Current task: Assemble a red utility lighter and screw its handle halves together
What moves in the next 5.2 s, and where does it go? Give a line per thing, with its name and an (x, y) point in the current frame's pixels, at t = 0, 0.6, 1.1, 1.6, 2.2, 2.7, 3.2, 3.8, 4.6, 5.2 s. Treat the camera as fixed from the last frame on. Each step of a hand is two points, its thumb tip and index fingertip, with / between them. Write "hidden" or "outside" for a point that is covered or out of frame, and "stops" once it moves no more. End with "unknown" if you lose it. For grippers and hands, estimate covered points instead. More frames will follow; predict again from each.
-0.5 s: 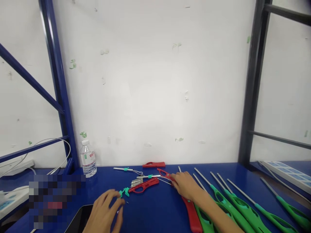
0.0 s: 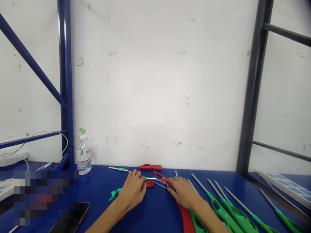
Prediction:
red lighter handle half: (149, 184) (149, 184) (149, 184) (149, 184) (149, 184) (149, 184) (149, 184) (149, 205) (147, 222) (146, 223)
metal lighter nozzle with green collar and wires: (149, 179) (149, 179) (149, 179) (149, 179) (148, 174) (153, 175) (147, 169) (145, 166) (115, 232) (117, 228)
left hand: (147, 186)/(145, 179) (148, 196)/(147, 188) (149, 190)/(148, 184) (148, 186)/(146, 180) (147, 182)/(146, 173) (149, 184)/(148, 173) (149, 178)/(146, 171) (147, 176)/(145, 167) outside/(115, 228) outside/(115, 229)
right hand: (167, 191)/(168, 183) (167, 192)/(169, 186) (167, 190)/(168, 185) (167, 189)/(169, 185) (167, 172)/(168, 172) (174, 163)/(170, 167) (174, 162)/(166, 167) (157, 212)/(160, 210) (159, 229)/(156, 214) (159, 229)/(152, 206)

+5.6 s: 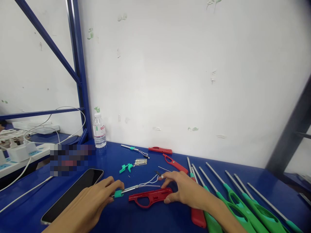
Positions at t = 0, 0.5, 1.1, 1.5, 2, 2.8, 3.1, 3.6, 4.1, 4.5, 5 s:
metal lighter nozzle with green collar and wires: (124, 191) (126, 189) (124, 196) (126, 196) (132, 195) (130, 197) (130, 197) (130, 198) (130, 197) (130, 197) (134, 196)
left hand: (110, 195)/(122, 192) (109, 193)/(125, 188) (107, 196)/(122, 196) (120, 196)/(130, 189) (131, 192)/(136, 197) (130, 196)/(133, 198) (130, 194)/(133, 200) (130, 195)/(133, 201) (130, 193)/(131, 202) (131, 193)/(133, 202) (135, 189)/(130, 198)
right hand: (164, 205)/(157, 180) (164, 204)/(157, 182) (162, 205)/(160, 197) (162, 204)/(160, 197) (157, 200)/(159, 198) (157, 204)/(159, 200) (155, 205)/(159, 201) (156, 207)/(158, 202) (155, 207)/(159, 202) stops

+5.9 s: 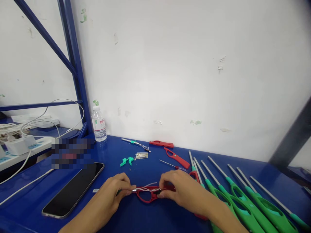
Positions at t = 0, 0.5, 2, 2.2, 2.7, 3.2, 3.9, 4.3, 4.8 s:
metal lighter nozzle with green collar and wires: (134, 190) (135, 191) (135, 191) (135, 191) (135, 190) (131, 190) (135, 187) (129, 184) (134, 186)
left hand: (132, 187)/(131, 199) (133, 187)/(133, 199) (133, 188)/(136, 197) (133, 188)/(136, 197) (133, 187)/(136, 198) (132, 189)/(139, 187) (130, 185)/(139, 185) (134, 182)/(139, 179) (134, 184)/(139, 186)
right hand: (158, 194)/(162, 193) (157, 187)/(153, 185) (155, 183)/(155, 185) (156, 183)/(155, 183) (156, 181)/(155, 185) (156, 192)/(155, 190) (158, 186)/(157, 181) (157, 181)/(158, 188) (157, 195)/(158, 193)

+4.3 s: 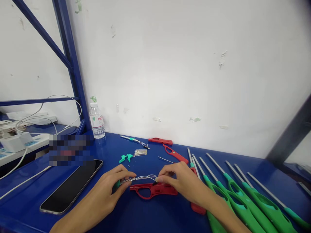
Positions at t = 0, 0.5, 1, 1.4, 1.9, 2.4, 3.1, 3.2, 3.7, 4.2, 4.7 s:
metal lighter nozzle with green collar and wires: (127, 181) (133, 183) (133, 187) (133, 188) (133, 188) (125, 187) (126, 186) (127, 186) (106, 187) (109, 186) (109, 188)
green plastic trigger: (122, 159) (122, 159) (122, 159) (122, 159) (122, 159) (122, 159) (124, 157) (130, 166) (146, 192) (144, 190) (147, 190)
left hand: (132, 179)/(137, 176) (132, 180)/(138, 183) (133, 185)/(137, 190) (133, 185)/(135, 194) (131, 183)/(132, 196) (126, 170)/(129, 165) (125, 161)/(125, 157) (128, 166)/(131, 163) (142, 185)/(150, 191) (144, 192)/(150, 191) (138, 187)/(150, 189)
right hand: (155, 178)/(156, 184) (155, 191)/(157, 189) (155, 195)/(159, 193) (155, 194)/(159, 194) (156, 194)/(160, 195) (156, 195)/(161, 195) (156, 195)/(160, 193) (156, 195)/(160, 193) (157, 193)/(160, 193) (158, 190)/(160, 192) (158, 190)/(161, 192)

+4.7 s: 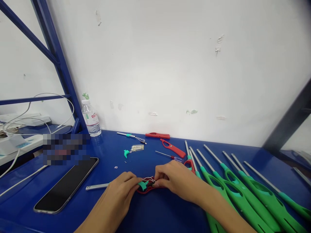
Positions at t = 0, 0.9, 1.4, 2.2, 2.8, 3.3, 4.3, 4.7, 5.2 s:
metal lighter nozzle with green collar and wires: (104, 186) (103, 185) (103, 184) (103, 183) (110, 179) (111, 179) (113, 179) stops
right hand: (155, 185)/(157, 186) (152, 188)/(154, 189) (155, 186)/(154, 189) (154, 184)/(154, 188) (151, 187)/(156, 187) (153, 186)/(156, 186) (154, 186)/(155, 187) (154, 185)/(154, 188) (156, 186)/(152, 193)

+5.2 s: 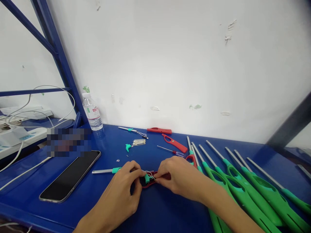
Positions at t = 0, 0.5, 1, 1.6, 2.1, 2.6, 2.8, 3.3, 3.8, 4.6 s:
red lighter handle half: (153, 181) (153, 181) (151, 180) (152, 179) (152, 180) (152, 180) (152, 180) (152, 180) (152, 180) (158, 185)
metal lighter nozzle with green collar and wires: (116, 170) (110, 171) (127, 170) (127, 176) (126, 173) (127, 177) (128, 178) (131, 177) (131, 177) (135, 180)
green plastic trigger: (147, 178) (145, 178) (146, 177) (147, 177) (147, 177) (147, 177) (147, 177) (147, 178) (147, 177) (152, 183)
left hand: (139, 176)/(149, 177) (136, 173)/(144, 173) (125, 170)/(129, 172) (125, 177)/(129, 179) (125, 173)/(128, 174) (125, 177)/(129, 178) (126, 177)/(130, 179) (129, 177)/(129, 183) (128, 176)/(129, 183) (132, 178)/(134, 185)
right hand: (157, 179)/(153, 185) (156, 183)/(155, 186) (156, 183)/(156, 184) (157, 182)/(157, 183) (157, 182)/(157, 183) (157, 182)/(157, 184) (157, 183)/(158, 184) (157, 182)/(157, 184) (153, 177)/(159, 183) (152, 168)/(147, 172)

